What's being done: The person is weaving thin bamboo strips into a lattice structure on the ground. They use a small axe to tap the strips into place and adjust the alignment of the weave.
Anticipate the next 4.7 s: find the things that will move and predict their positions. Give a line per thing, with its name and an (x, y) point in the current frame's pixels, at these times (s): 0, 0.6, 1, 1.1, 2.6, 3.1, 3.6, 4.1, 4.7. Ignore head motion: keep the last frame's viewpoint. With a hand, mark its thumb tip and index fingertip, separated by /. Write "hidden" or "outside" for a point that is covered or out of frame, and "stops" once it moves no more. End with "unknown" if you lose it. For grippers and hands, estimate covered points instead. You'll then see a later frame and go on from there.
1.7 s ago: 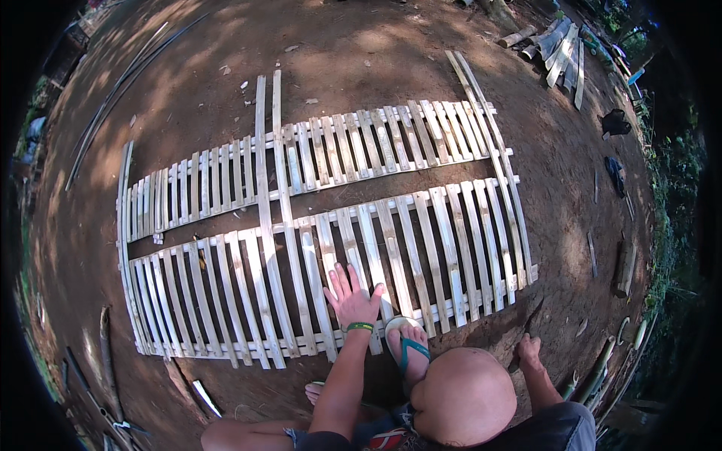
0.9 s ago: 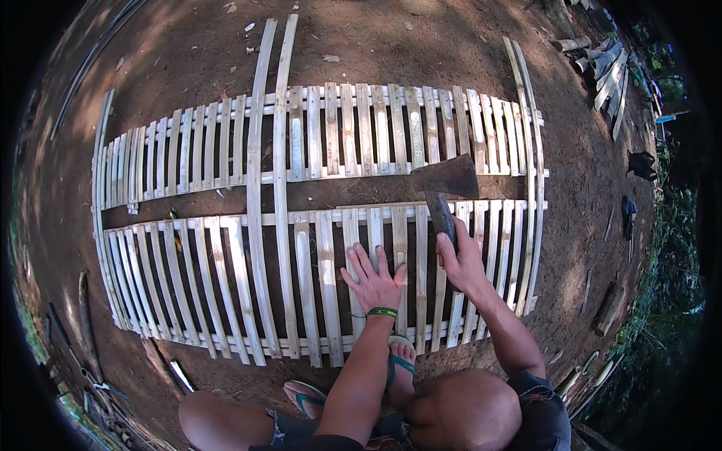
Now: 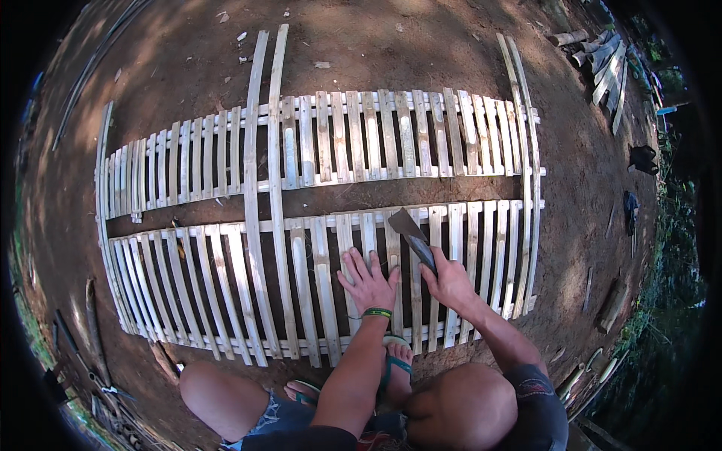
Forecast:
small axe: (417, 244) (485, 225) (442, 231) (453, 223) (472, 241) (487, 220) (486, 239) (497, 220) (555, 187)
left hand: (396, 268)/(370, 251) (411, 280)/(366, 254) (411, 282)/(365, 256) (412, 282)/(365, 255) (409, 282)/(363, 254) stops
right hand: (424, 266)/(431, 249) (474, 246)/(470, 246) (440, 261)/(448, 246) (445, 252)/(453, 236) (466, 263)/(473, 263) (484, 240)/(490, 239) (482, 263)/(490, 264) (487, 242)/(495, 248) (529, 205)/(529, 209)

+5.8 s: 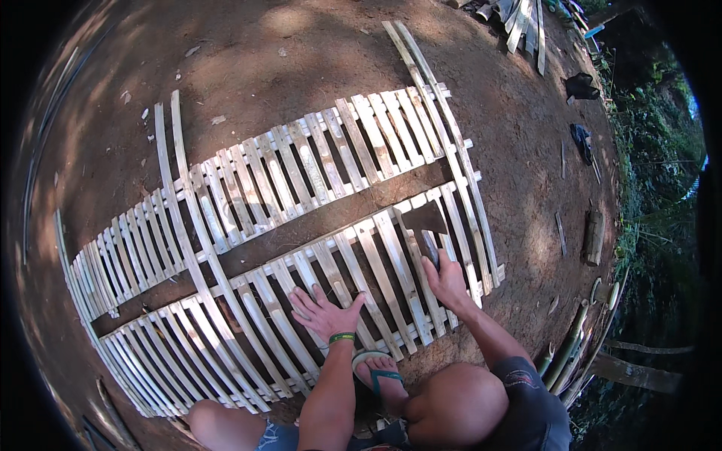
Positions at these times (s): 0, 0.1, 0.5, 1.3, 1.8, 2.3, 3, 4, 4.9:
small axe: (430, 244) (447, 264) (491, 332) (483, 330) stops
bamboo lattice panel: (250, 273) (250, 273) (250, 273) (250, 273) (250, 273) (250, 273) (250, 273) (250, 273) (269, 262)
short flat bamboo plank: hidden hidden hidden hidden (325, 228) (269, 254) (308, 224) (380, 198) (372, 195)
left hand: (361, 297)/(310, 286) (362, 298)/(310, 286) (357, 290)/(303, 278) (359, 300)/(307, 271) (351, 303)/(300, 277) (383, 283)/(354, 291) (379, 283)/(350, 294) (357, 221)/(332, 203) (348, 200)/(332, 193)
right hand: (424, 260)/(433, 258) (438, 280)/(444, 282) (477, 343)/(492, 343) (483, 280)/(490, 266) (329, 230)/(326, 217) (272, 253)/(264, 246) (273, 273)/(269, 235) (432, 197)/(428, 177) (471, 217)/(471, 214)

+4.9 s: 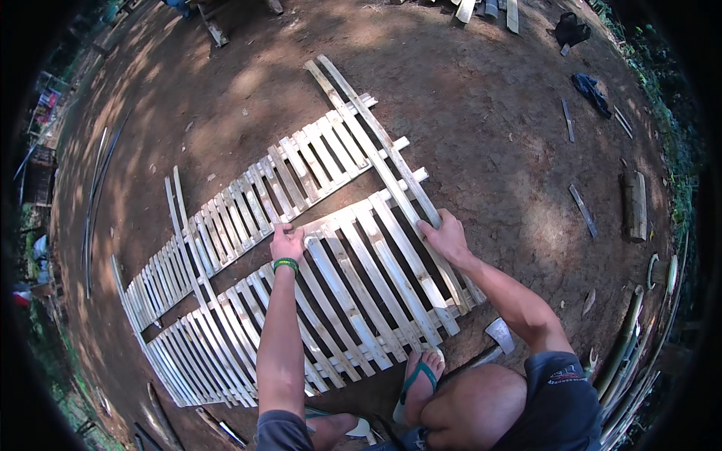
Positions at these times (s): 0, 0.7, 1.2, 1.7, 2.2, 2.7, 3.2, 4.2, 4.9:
small axe: (487, 353) (487, 353) (487, 353) (487, 353) (520, 293) (392, 205) (378, 197) (394, 232) (401, 199)
left hand: (301, 228)/(291, 225) (329, 239)/(310, 231) (366, 263)/(314, 251) (376, 269)/(318, 263) unknown
right hand: (422, 223)/(433, 219) (419, 225)/(433, 218) (442, 239)/(452, 218) (487, 383)/(499, 385) (513, 308)/(516, 303) (387, 216)/(401, 217) (374, 210)/(393, 212) (395, 242)/(411, 238) (399, 210)/(420, 213)

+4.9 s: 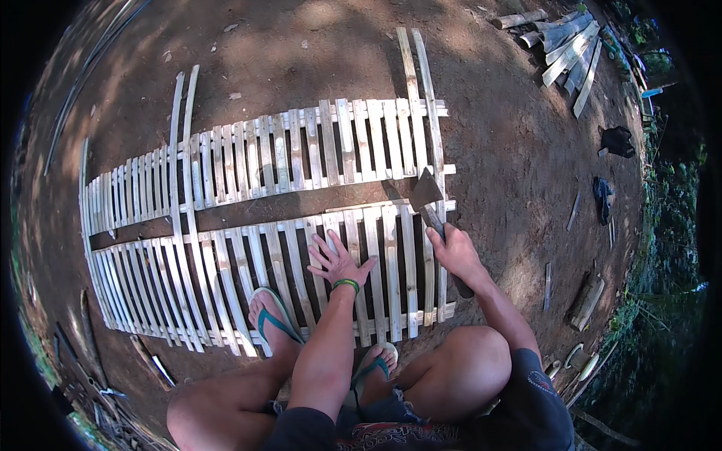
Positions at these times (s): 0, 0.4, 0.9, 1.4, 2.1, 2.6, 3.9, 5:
small axe: (433, 219) (437, 220) (441, 211) (411, 234) (508, 208) stops
left hand: (376, 262)/(326, 232) (376, 266)/(327, 235) (374, 263)/(326, 233) (380, 262)/(332, 229) (372, 265)/(322, 233) (373, 271)/(321, 243) (379, 278)/(328, 259) (376, 248)/(345, 260)
right hand: (431, 231)/(442, 239) (432, 231)/(445, 238) (430, 222)/(436, 225) (407, 244)/(419, 246) (471, 202)/(488, 191) (410, 179)/(437, 158) (411, 218)/(436, 167) (446, 219)/(442, 193)

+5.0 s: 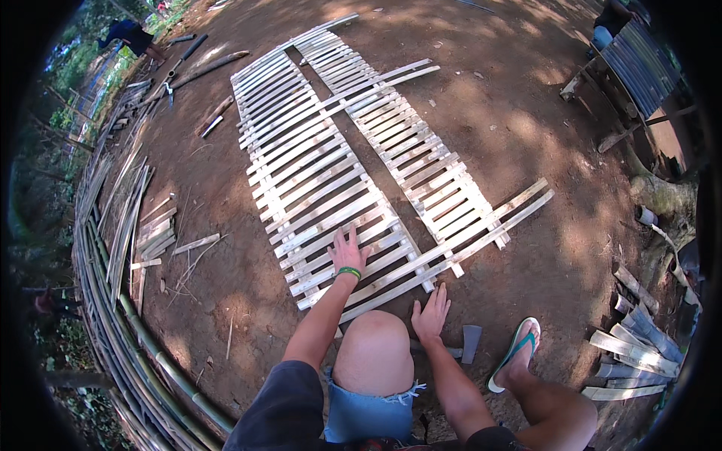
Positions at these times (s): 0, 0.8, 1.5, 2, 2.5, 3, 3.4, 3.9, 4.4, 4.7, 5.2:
small axe: (455, 351) (455, 351) (455, 351) (455, 351) (455, 351) (455, 351) (455, 351) (467, 323) (495, 333) (490, 316) (493, 301)
bamboo lattice panel: (336, 138) (336, 138) (360, 137) (346, 143) (346, 142) (350, 138) (344, 136) stops
short flat bamboo plank: (402, 230) (402, 230) (413, 213) (420, 238) (401, 225) (416, 235) (415, 241) hidden hidden hidden hidden
left hand: (369, 248)/(350, 225) (387, 299)/(380, 264) (375, 305)/(373, 271) (364, 310)/(360, 283) (368, 321)/(364, 287) (370, 307)/(367, 290) (363, 317)/(360, 300) (365, 315)/(362, 297) (370, 308)/(367, 290) (372, 302)/(370, 283) (278, 232)/(268, 225)
right hand: (418, 301)/(439, 286) (423, 285)/(436, 273) (434, 270)/(443, 255) (438, 262)/(439, 251) (436, 271)/(439, 262) (443, 272)/(443, 263) (472, 284)/(472, 293) (447, 314)/(441, 333) (481, 330)/(477, 343) (481, 315)/(478, 325) (485, 312)/(484, 321)

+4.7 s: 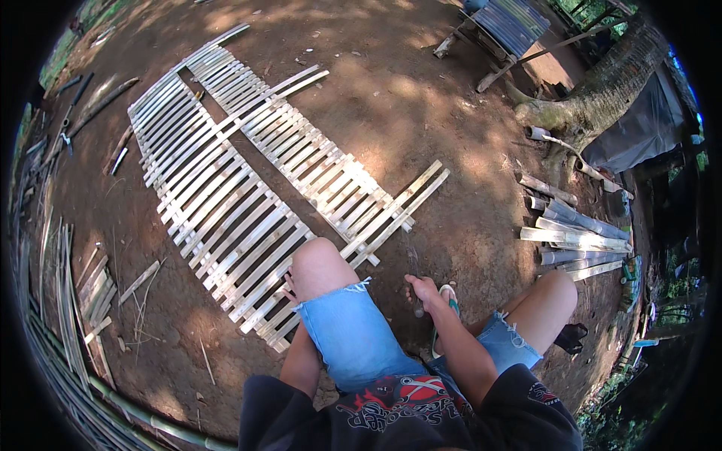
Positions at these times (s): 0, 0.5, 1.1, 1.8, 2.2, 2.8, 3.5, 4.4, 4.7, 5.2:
small axe: (414, 274) (402, 260) (381, 261) (389, 275) (391, 274) (386, 273) (384, 273) (387, 279) stops
left hand: (310, 296)/(302, 281) (212, 265)/(200, 262) (324, 266)/(295, 254) (344, 271)/(318, 270) (345, 271)/(320, 268) (346, 270)/(323, 267) (345, 273)/(325, 272) unknown
right hand: (406, 275)/(407, 284) (409, 272)/(410, 279) (381, 272)/(377, 277) (379, 271)/(382, 278) (379, 271)/(382, 277) (373, 271)/(375, 273) (371, 274)/(375, 273) (376, 279)/(379, 277) stops

